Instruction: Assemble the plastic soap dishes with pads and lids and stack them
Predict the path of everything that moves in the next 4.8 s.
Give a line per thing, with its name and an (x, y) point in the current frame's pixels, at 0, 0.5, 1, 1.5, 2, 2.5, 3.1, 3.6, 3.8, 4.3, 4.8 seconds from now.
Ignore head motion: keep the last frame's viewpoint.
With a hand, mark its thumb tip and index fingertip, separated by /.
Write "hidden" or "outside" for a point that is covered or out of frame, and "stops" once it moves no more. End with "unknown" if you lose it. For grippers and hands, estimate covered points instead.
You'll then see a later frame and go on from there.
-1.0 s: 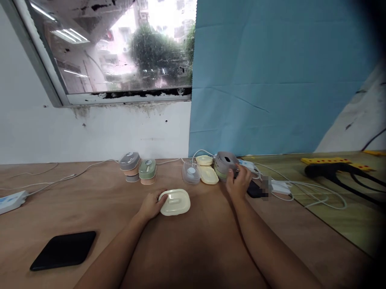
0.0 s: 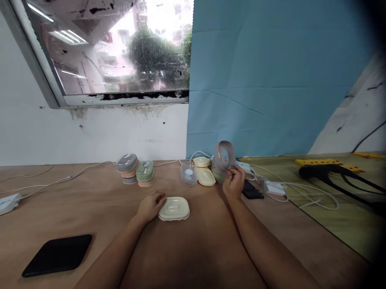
cream soap dish base: (174, 209) (174, 209) (174, 209) (174, 209) (173, 217) (174, 214) stops
gray slotted soap dish tray: (224, 157) (172, 198) (173, 199) (172, 202) stops
clear soap dish lid: (188, 173) (188, 173) (188, 173) (188, 173) (188, 173) (189, 175) (188, 172) (171, 194) (172, 195) stops
left hand: (165, 198)/(166, 194) (162, 201)/(159, 184) (163, 195)/(161, 185) (160, 198)/(164, 191) (162, 202)/(165, 195) (164, 199)/(164, 192) (163, 197)/(164, 190) (163, 198)/(157, 181) (164, 198)/(160, 183) (165, 196)/(166, 198) (168, 208)/(164, 187)
right hand: (229, 173)/(228, 169) (192, 199)/(188, 196) (186, 190)/(188, 197) (184, 194)/(188, 204) (184, 199)/(192, 207) (193, 185)/(194, 177) (193, 184)/(196, 182) (185, 196)/(186, 198) (185, 195)/(192, 204) stops

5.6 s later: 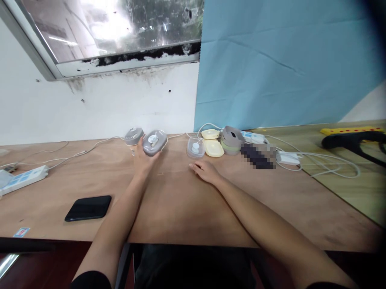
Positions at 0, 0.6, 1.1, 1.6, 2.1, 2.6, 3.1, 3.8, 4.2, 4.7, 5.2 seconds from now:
gray slotted soap dish tray: (155, 144) (149, 139) stops
clear soap dish lid: (154, 140) (148, 135) stops
cream soap dish base: (213, 148) (213, 148) (213, 148) (213, 148) (213, 148) (213, 146) (213, 145) (187, 155) (187, 166) (188, 178) (188, 178)
gray slotted soap dish tray: (232, 136) (232, 136) (232, 136) (232, 136) (232, 136) (232, 136) (232, 136) (232, 136) (232, 136) (232, 136) (219, 130)
left hand: (160, 152)/(142, 138) (158, 140)/(136, 135) (157, 139)/(134, 136) (191, 175)/(190, 164) (185, 173)/(184, 168) (185, 173)/(184, 168) (185, 173)/(184, 168) (182, 166)/(169, 150) (175, 162)/(173, 154) (175, 169)/(180, 164) (178, 166)/(174, 154)
right hand: (190, 164)/(196, 173) (191, 164)/(195, 172) (191, 164)/(196, 172) (201, 156)/(200, 161) (225, 147)/(224, 146) (211, 157)/(210, 155) (214, 154)/(212, 153) (199, 163)/(197, 159) (203, 157)/(200, 154) (232, 143)/(237, 136) (225, 149)/(225, 143)

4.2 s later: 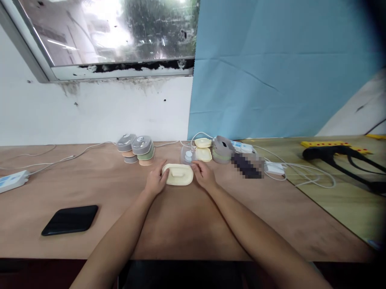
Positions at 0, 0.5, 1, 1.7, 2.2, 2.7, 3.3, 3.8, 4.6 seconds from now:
cream soap dish base: (178, 174) (178, 187) (178, 187) (178, 187) (178, 187) (175, 192) (178, 190) stops
gray slotted soap dish tray: (223, 146) (223, 145) (211, 139) (179, 178) stops
left hand: (167, 169)/(166, 161) (168, 176)/(172, 171) (170, 173)/(167, 161) (170, 171)/(170, 169) (167, 173)/(169, 168) (165, 175)/(164, 168) (168, 174)/(167, 177) (167, 174)/(167, 177) (166, 168)/(162, 162)
right hand: (195, 164)/(192, 162) (223, 152)/(227, 146) (216, 157)/(216, 152) (194, 168)/(189, 166) (189, 169)/(188, 172) (187, 173)/(188, 178) (194, 166)/(192, 160) (195, 165)/(195, 164) (191, 170)/(193, 167)

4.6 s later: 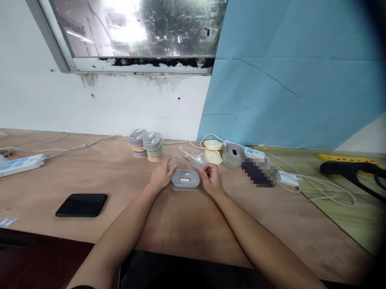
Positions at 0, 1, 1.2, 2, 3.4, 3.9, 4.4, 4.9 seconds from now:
cream soap dish base: (185, 189) (185, 189) (185, 188) (184, 181) hidden hidden hidden hidden
gray slotted soap dish tray: (185, 180) (185, 181) (185, 181) (184, 174) (171, 158) stops
clear soap dish lid: (193, 158) (186, 175) (186, 175) (183, 169) (172, 153) stops
cream soap dish base: (213, 157) (213, 157) (213, 157) (213, 157) (213, 157) (213, 157) (213, 158) (205, 151)
left hand: (175, 166)/(171, 160) (180, 170)/(174, 175) (180, 170)/(175, 174) (181, 174)/(182, 174) (170, 165)/(175, 156) (170, 163)/(175, 155) (184, 172)/(185, 167) (182, 179)/(181, 164)
right hand: (201, 171)/(203, 168) (194, 174)/(202, 183) (195, 172)/(200, 182) (196, 170)/(195, 176) (229, 160)/(233, 152) (231, 161)/(233, 152) (212, 167)/(212, 164) (207, 166)/(212, 166)

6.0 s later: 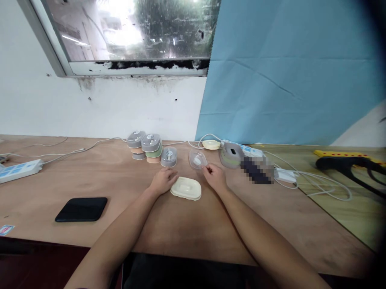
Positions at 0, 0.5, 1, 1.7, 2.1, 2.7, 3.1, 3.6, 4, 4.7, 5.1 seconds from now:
gray slotted soap dish tray: (232, 152) (232, 152) (232, 152) (232, 152) (232, 152) (242, 146) (191, 174) (186, 176) (186, 187) (184, 181) (184, 181)
clear soap dish lid: (197, 161) (197, 160) (188, 168) (200, 158) (204, 162) (204, 162) (204, 162) (204, 162) (204, 162) (203, 162) (200, 163)
left hand: (177, 177)/(178, 174) (179, 180)/(180, 178) (176, 173)/(173, 160) (179, 178)/(179, 170) (179, 178)/(179, 172) (178, 178)/(179, 172) (174, 171)/(169, 157) (178, 175)/(174, 163) (176, 181)/(177, 169) (177, 176)/(173, 169) (178, 173)/(167, 156)
right hand: (203, 166)/(206, 172) (202, 167)/(200, 165) (202, 164)/(200, 164) (202, 164)/(199, 161) (229, 161)/(232, 154) (237, 157)/(239, 157) (200, 169)/(203, 169) (196, 168)/(200, 177) (195, 177)/(203, 188) (206, 168)/(206, 164) (202, 167)/(202, 163)

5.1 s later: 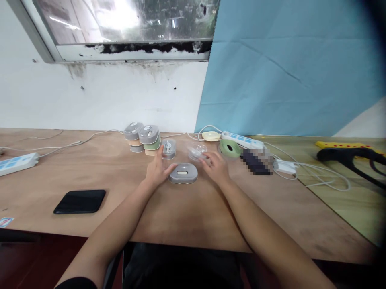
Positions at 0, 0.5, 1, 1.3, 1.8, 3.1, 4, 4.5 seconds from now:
gray slotted soap dish tray: (183, 173) (183, 173) (182, 174) (182, 174) (182, 172) (169, 145) stops
clear soap dish lid: (198, 155) (180, 158) (182, 168) (182, 168) (182, 166) (169, 139) stops
left hand: (176, 166)/(165, 148) (172, 160)/(167, 152) (178, 167)/(171, 165) (177, 166)/(172, 166) (176, 166)/(172, 161) (173, 151)/(161, 140) (185, 161)/(185, 159) (185, 162)/(185, 162)
right hand: (201, 159)/(201, 155) (196, 163)/(197, 153) (192, 164)/(195, 175) (193, 165)/(194, 167) (193, 164)/(191, 164) (207, 154)/(205, 160) (209, 137)/(208, 135) (208, 150)/(208, 150)

